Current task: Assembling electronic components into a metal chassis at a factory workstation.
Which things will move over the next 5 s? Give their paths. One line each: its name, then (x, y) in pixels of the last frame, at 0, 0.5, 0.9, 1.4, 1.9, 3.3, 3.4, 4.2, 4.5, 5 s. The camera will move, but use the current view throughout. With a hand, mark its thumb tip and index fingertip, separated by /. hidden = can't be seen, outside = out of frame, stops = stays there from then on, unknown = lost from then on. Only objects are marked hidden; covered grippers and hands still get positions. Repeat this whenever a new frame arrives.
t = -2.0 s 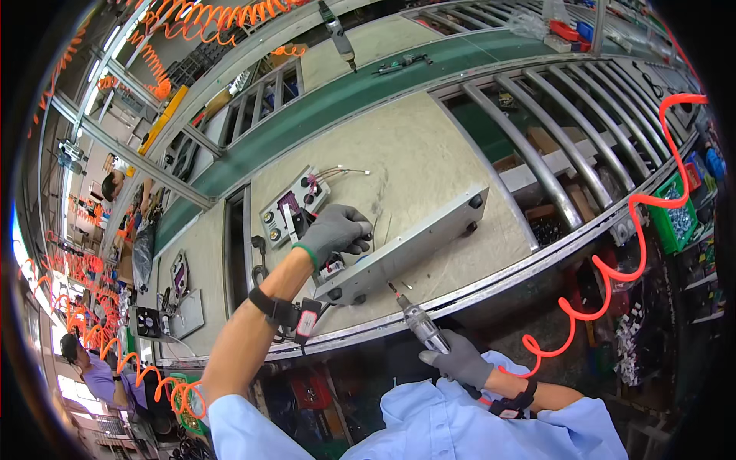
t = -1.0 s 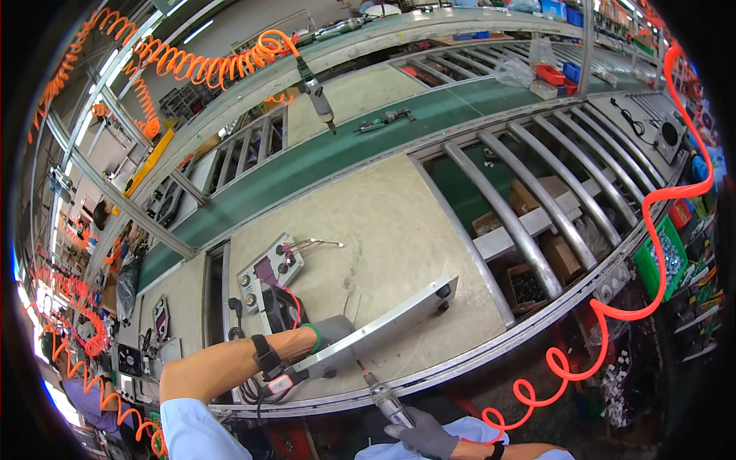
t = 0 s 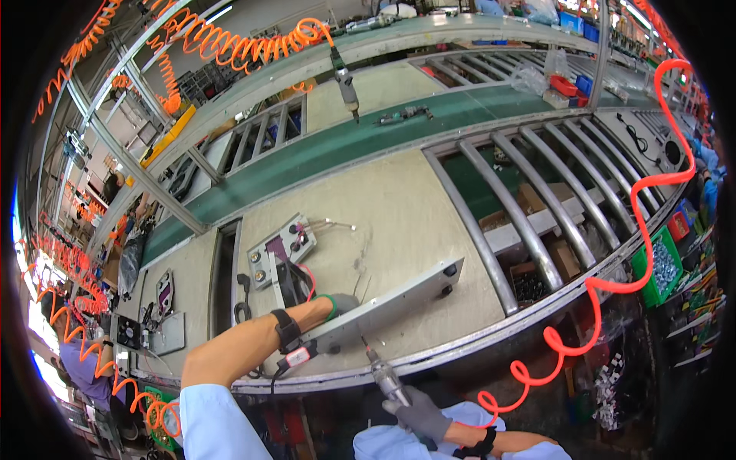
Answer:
silver pneumatic screwdriver: (388, 381) (443, 382) (447, 385) (439, 386) (443, 395) (440, 355) stops
left hand: (358, 318)/(354, 314) (401, 342)/(402, 337) (405, 331)/(404, 329) (407, 334)/(411, 342) (406, 348)/(412, 354) (383, 346)/(383, 342) (381, 339)/(382, 333) (401, 302)/(409, 301) stops
right hand: (384, 405)/(392, 402) (439, 411)/(449, 404) (442, 414)/(452, 404) (435, 418)/(445, 405) (445, 424)/(451, 411) (438, 383)/(445, 377) (438, 383)/(445, 377) (434, 386)/(442, 381) stops

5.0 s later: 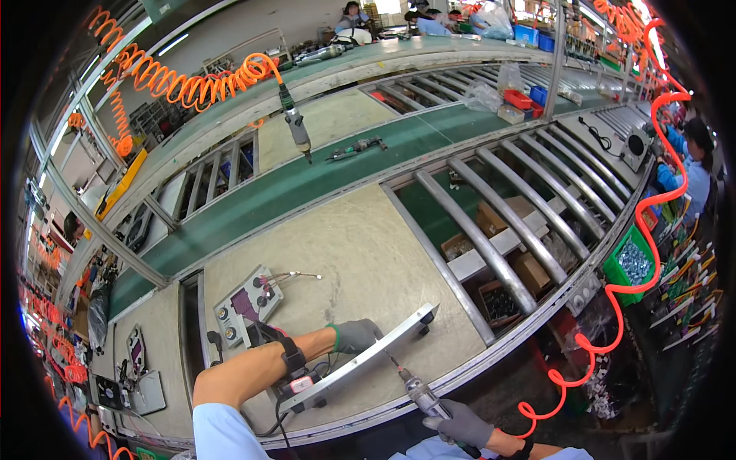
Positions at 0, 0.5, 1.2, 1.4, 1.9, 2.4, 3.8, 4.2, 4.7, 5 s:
silver pneumatic screwdriver: (422, 396) (421, 397) (432, 401) (429, 400) (436, 411) (439, 420) (439, 413) (435, 401) stops
left hand: (376, 351)/(383, 347) (379, 349)/(388, 344) (374, 332)/(377, 333) (375, 314)/(379, 314) (383, 386)/(393, 386) (386, 374)/(396, 380) (392, 374)/(399, 370) (392, 386)/(395, 379) (345, 306)/(346, 312) (378, 339)/(376, 341)
right hand: (425, 423)/(428, 418) (422, 422)/(428, 415) (431, 427)/(439, 419) (432, 426)/(439, 418) (441, 441)/(445, 428) (444, 451)/(450, 435) (446, 445)/(447, 434) (437, 431)/(442, 418) (431, 427)/(437, 416) (430, 428)/(438, 418)

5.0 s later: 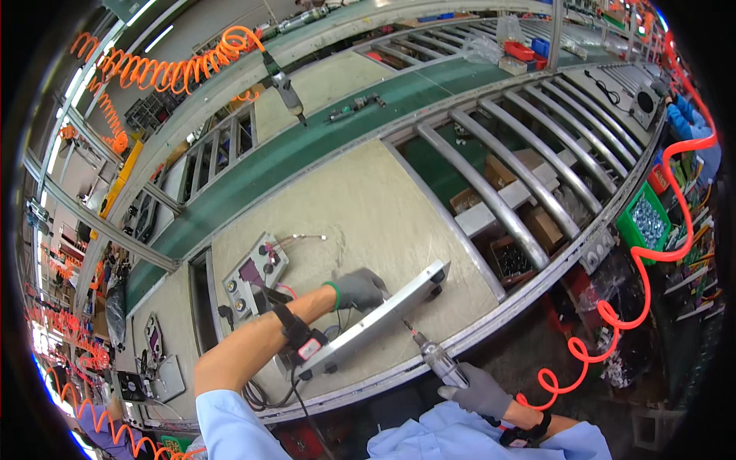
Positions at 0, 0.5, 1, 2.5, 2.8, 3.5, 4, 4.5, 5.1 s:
left hand: (385, 299)/(385, 301) (391, 307)/(393, 308) (392, 310)/(400, 304) (389, 309)/(396, 303) (389, 312)/(397, 306) (385, 314)/(392, 308) stops

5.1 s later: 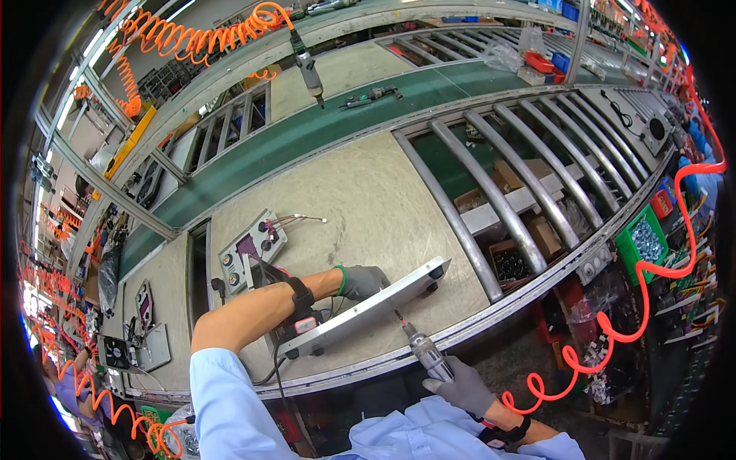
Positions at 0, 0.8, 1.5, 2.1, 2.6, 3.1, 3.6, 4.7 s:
silver pneumatic screwdriver: (428, 354) (416, 355) (523, 369) (559, 333) (475, 342) (470, 345) (463, 343) (452, 333)
grey metal chassis with fan: (362, 309) (357, 312) (358, 319) (299, 347) stops
purple and grey control panel: (251, 248) (251, 248) (251, 248) (251, 248) (241, 249) (311, 200) (355, 237) (390, 242)
black power cord: hidden hidden (215, 328) (215, 328) hidden hidden hidden (208, 374)
left hand: (383, 301)/(386, 299) (377, 300)/(382, 298) (327, 335)/(319, 323) (281, 351)/(275, 332) (263, 271)/(262, 266) (309, 199)/(305, 206) (347, 207)/(350, 222) (206, 313)/(198, 306)
right hand: (427, 383)/(441, 367) (414, 383)/(423, 377) (537, 386)/(542, 367) (574, 352)/(575, 332) (487, 367)/(493, 348) (479, 370)/(485, 350) (466, 372)/(474, 360) (457, 365)/(460, 354)

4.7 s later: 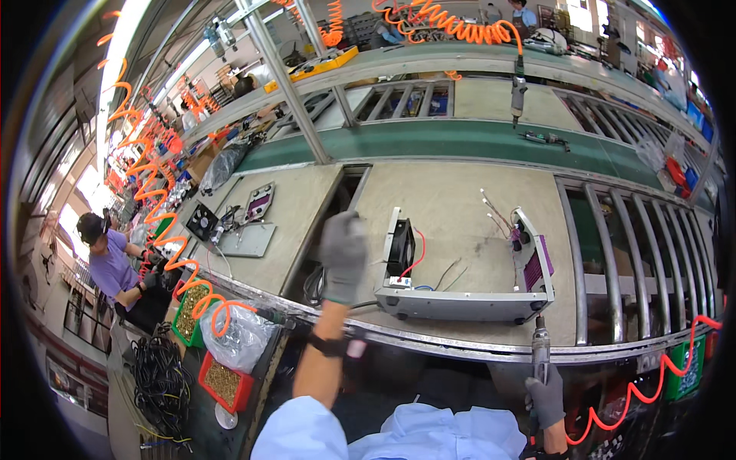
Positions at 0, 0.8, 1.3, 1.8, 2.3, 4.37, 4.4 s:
silver pneumatic screwdriver: (541, 353) (539, 365) (543, 397) (539, 373) (540, 365) (525, 409) (524, 410)
black power cord: (315, 282) (428, 219) stops
left hand: (364, 229)/(357, 220) (365, 210)/(359, 202) (495, 356)/(500, 347) (486, 352)/(493, 344) (489, 353)/(494, 343) (521, 349)/(520, 355) (523, 349)/(521, 356)
right hand: (529, 382)/(535, 375) (525, 389)/(534, 380) (537, 425)/(550, 406) (560, 397)/(563, 375) (567, 384)/(564, 367) (515, 437)/(527, 420) (512, 438)/(519, 424)

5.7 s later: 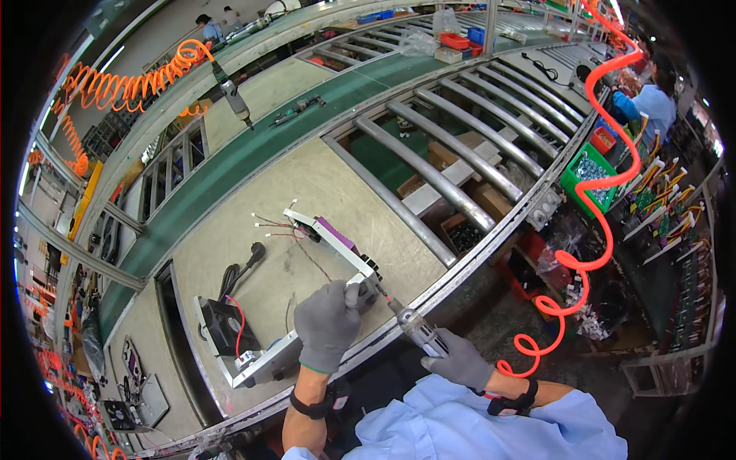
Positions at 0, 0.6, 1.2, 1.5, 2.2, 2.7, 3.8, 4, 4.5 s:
silver pneumatic screwdriver: (420, 330) (433, 341) (440, 344) (439, 336) (426, 319) (423, 320) (447, 345) (435, 333) (433, 324)
left hand: (355, 286)/(346, 293) (358, 374)/(355, 348) (434, 433)/(436, 416) (430, 429)/(429, 414) (415, 415)/(412, 403) (377, 360)/(372, 352) (387, 311)/(395, 312) (390, 309)/(389, 308) (354, 283)/(348, 282)
right hand: (424, 362)/(430, 340) (437, 371)/(443, 345) (455, 371)/(452, 343) (472, 347)/(453, 319) (466, 314)/(439, 301) (464, 313)/(442, 300) (463, 379)/(459, 344) (447, 372)/(447, 341) (440, 361)/(444, 330)

